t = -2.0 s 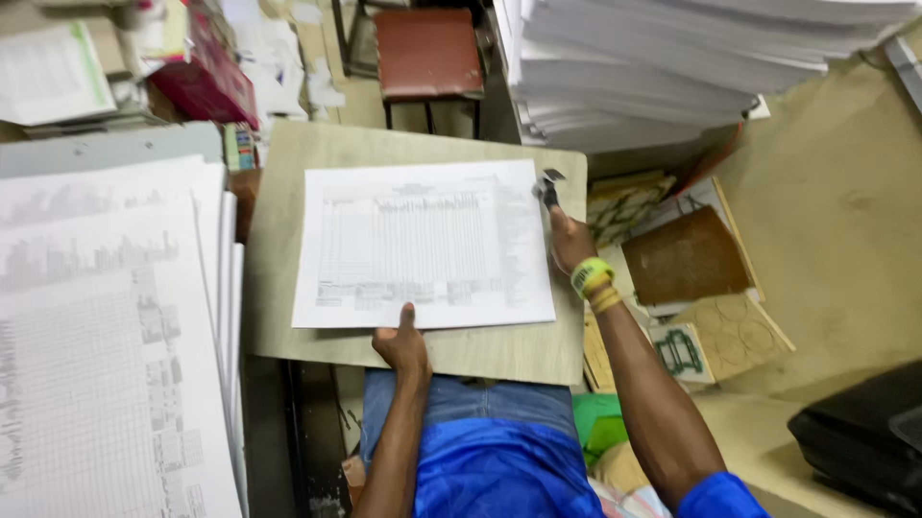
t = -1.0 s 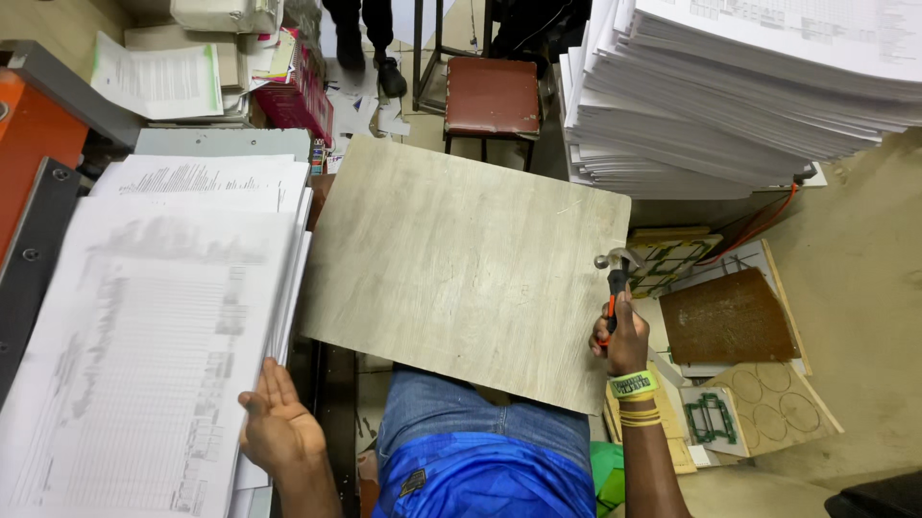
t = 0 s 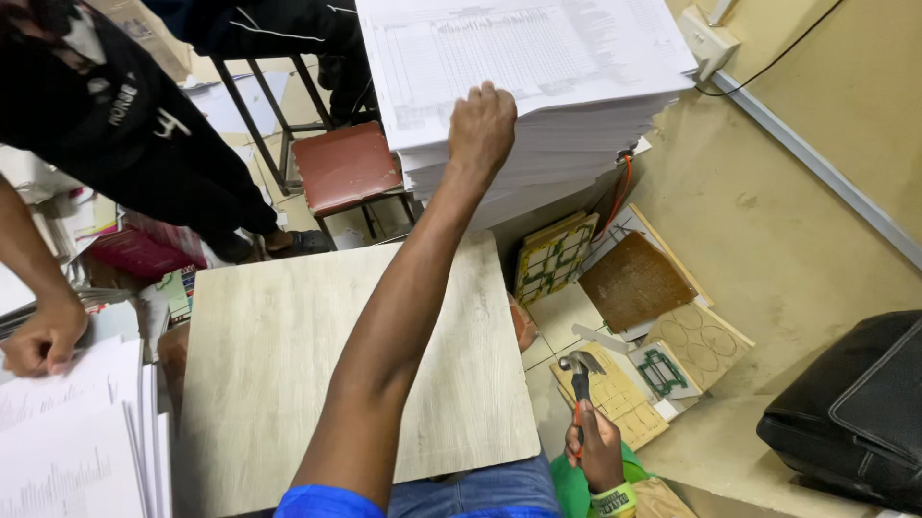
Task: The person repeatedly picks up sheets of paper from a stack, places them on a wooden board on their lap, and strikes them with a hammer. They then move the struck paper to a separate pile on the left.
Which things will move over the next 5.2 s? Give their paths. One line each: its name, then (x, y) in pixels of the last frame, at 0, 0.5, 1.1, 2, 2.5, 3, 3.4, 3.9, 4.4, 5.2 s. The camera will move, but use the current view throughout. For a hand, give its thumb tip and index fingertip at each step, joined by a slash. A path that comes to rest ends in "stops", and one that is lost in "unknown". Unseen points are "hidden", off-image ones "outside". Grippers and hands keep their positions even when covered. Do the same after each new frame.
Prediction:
claw hammer with black and orange handle: (581, 388) (568, 395) (537, 402) (531, 413) (477, 397) (467, 353) (468, 364) (499, 394) (518, 350) (485, 278)
white printed form sheets: (521, 50) (267, 204) (335, 372) (333, 357) stops
left hand: (484, 108)/(495, 114) (314, 326)/(329, 317) (324, 437)/(330, 428) (328, 438)/(326, 441) (332, 432)/(330, 436) (344, 436)/(340, 444) stops
right hand: (581, 403)/(572, 430) (573, 409)/(562, 436) (541, 418)/(529, 438) (502, 420)/(498, 415) (487, 405)/(491, 441) (488, 363)/(486, 392) (483, 370)/(488, 396) (514, 403)/(514, 447) (533, 371)/(513, 397) (505, 302)/(489, 328)

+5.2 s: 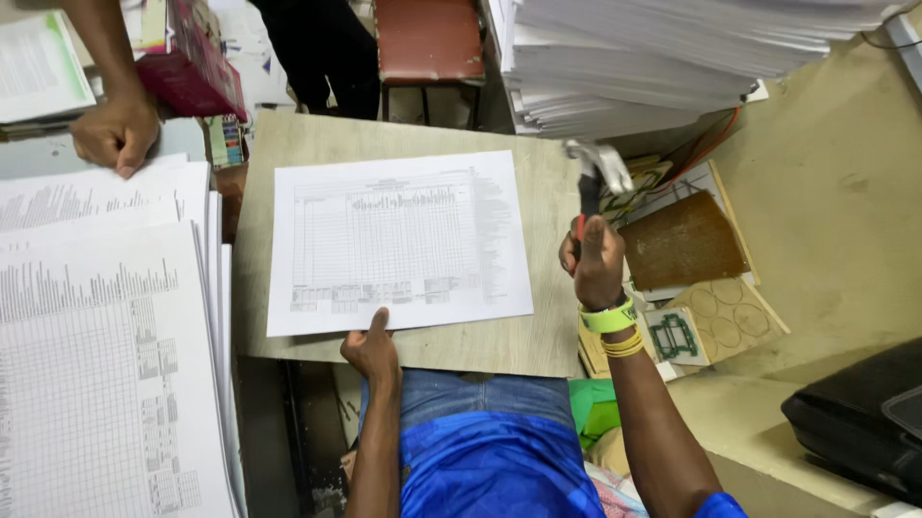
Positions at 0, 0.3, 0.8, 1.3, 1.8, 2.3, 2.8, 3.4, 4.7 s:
claw hammer with black and orange handle: (589, 194) (559, 201) (528, 176) (574, 140) (595, 169) (539, 226) (592, 277) (528, 322) (623, 347)
white printed form sheets: (398, 242) (407, 238) (401, 237) (405, 239) (400, 243) (396, 239) (305, 204) (45, 443) (89, 384)
white printed form sheets: hidden hidden hidden hidden hidden hidden outside outside (714, 11)
left hand: (391, 318)/(386, 325) (389, 316)/(387, 328) (391, 314)/(388, 332) (390, 313)/(387, 327) (389, 313)/(382, 317) (387, 308)/(381, 313) (320, 207)/(299, 200) (183, 452)/(208, 417) (631, 34)/(605, 63)
right hand: (607, 225)/(574, 248) (563, 209)/(557, 248) (530, 184)/(539, 203) (581, 152)/(571, 186) (598, 200)/(587, 192) (548, 234)/(561, 238) (602, 286)/(586, 312) (539, 334)/(543, 359) (626, 365)/(612, 386)

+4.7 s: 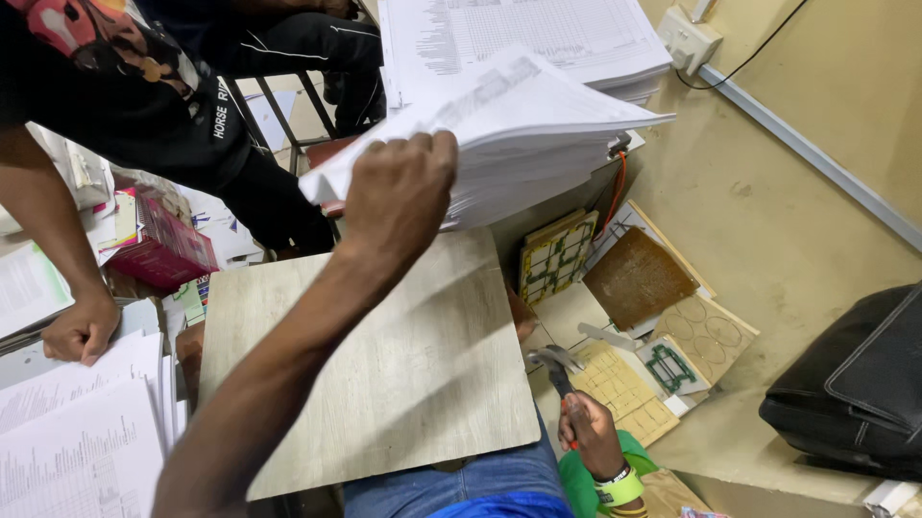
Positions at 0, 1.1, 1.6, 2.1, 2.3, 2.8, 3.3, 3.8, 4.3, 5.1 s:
claw hammer with black and orange handle: (562, 383) (551, 417) (556, 432) (552, 375) (531, 369) (507, 381) (543, 348) (557, 291) (523, 328) (483, 219)
white printed form sheets: (483, 122) (404, 374) (402, 376) (391, 380) (359, 368) (355, 363) (365, 363) (362, 362) stops
left hand: (433, 149)/(427, 170) (412, 443)/(431, 457) (438, 443)/(461, 467) (363, 443)/(351, 438) (354, 437)/(336, 438) (354, 433)/(334, 438) (353, 435)/(339, 441) stops
right hand: (568, 398)/(565, 423) (522, 433)/(541, 434) (522, 448)/(537, 450) (530, 397)/(538, 403) (523, 394)/(521, 404) (525, 385)/(521, 406) (551, 371)/(536, 392) (563, 318)/(532, 327) (484, 342)/(488, 347) (495, 235)/(479, 255)

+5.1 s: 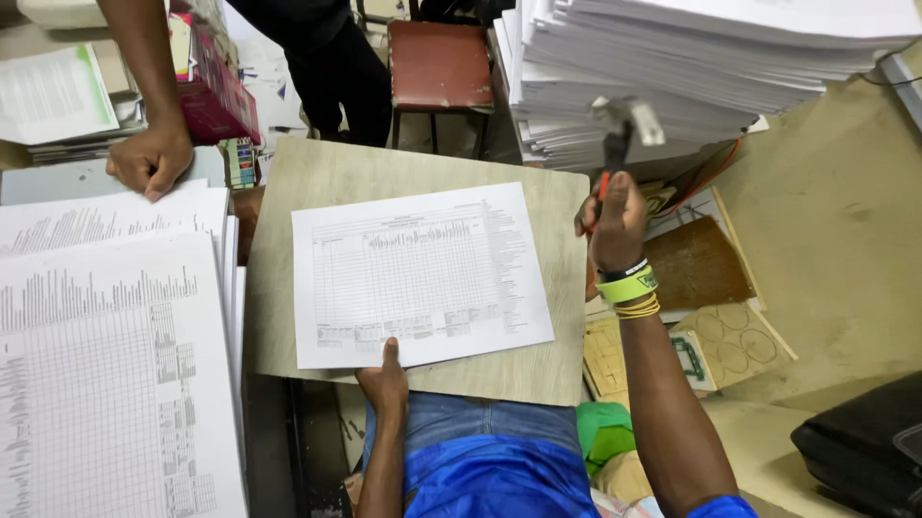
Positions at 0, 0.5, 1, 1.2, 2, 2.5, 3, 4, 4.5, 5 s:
claw hammer with black and orange handle: (615, 151) (622, 179) (576, 251) (590, 239) (640, 338) (618, 268) (553, 250) (619, 252) (610, 292) (679, 334)
white printed form sheets: (419, 273) (421, 272) (418, 264) (416, 262) (417, 267) (417, 267) (414, 263) (199, 283) (70, 419) (154, 414)
left hand: (398, 334)/(382, 338) (396, 333)/(391, 343) (393, 338)/(397, 352) (394, 335)/(393, 351) (392, 336)/(392, 346) (390, 336)/(387, 341) (391, 335)/(390, 344) (241, 383)/(175, 361) (191, 449)/(243, 427) (727, 28)/outside
right hand: (625, 174)/(592, 192) (592, 202)/(574, 199) (562, 270)/(555, 288) (598, 271)/(573, 291) (644, 360)/(608, 368) (591, 288)/(582, 282) (567, 257)/(560, 293) (626, 263)/(601, 285) (622, 304)/(595, 323) (676, 352)/(646, 370)

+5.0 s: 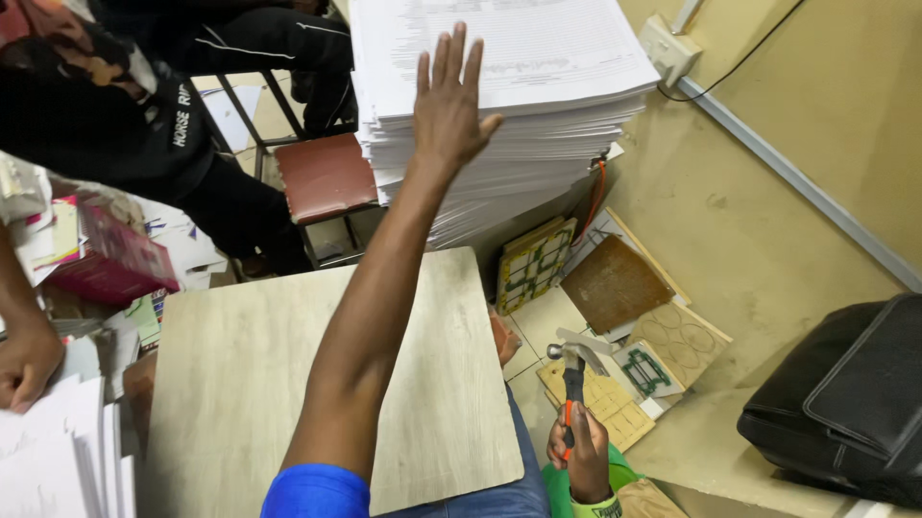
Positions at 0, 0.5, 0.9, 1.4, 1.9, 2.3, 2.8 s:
claw hammer with black and orange handle: (573, 383) (579, 389) (590, 407) (552, 409) (527, 404) (504, 394) (472, 394)
white printed form sheets: (501, 40) (467, 125) (361, 379) (372, 428) (363, 425) (349, 426) (324, 395)
left hand: (502, 125)/(472, 49) (429, 191)/(427, 215) (272, 250)/(262, 249) outside outside outside/(286, 517) (323, 462)/(318, 470)
right hand: (575, 402)/(558, 427) (578, 403)/(564, 426) (588, 417)/(575, 441) (535, 424)/(533, 435) (509, 421)/(515, 433) (494, 426)/(495, 422) (492, 412)/(481, 437)

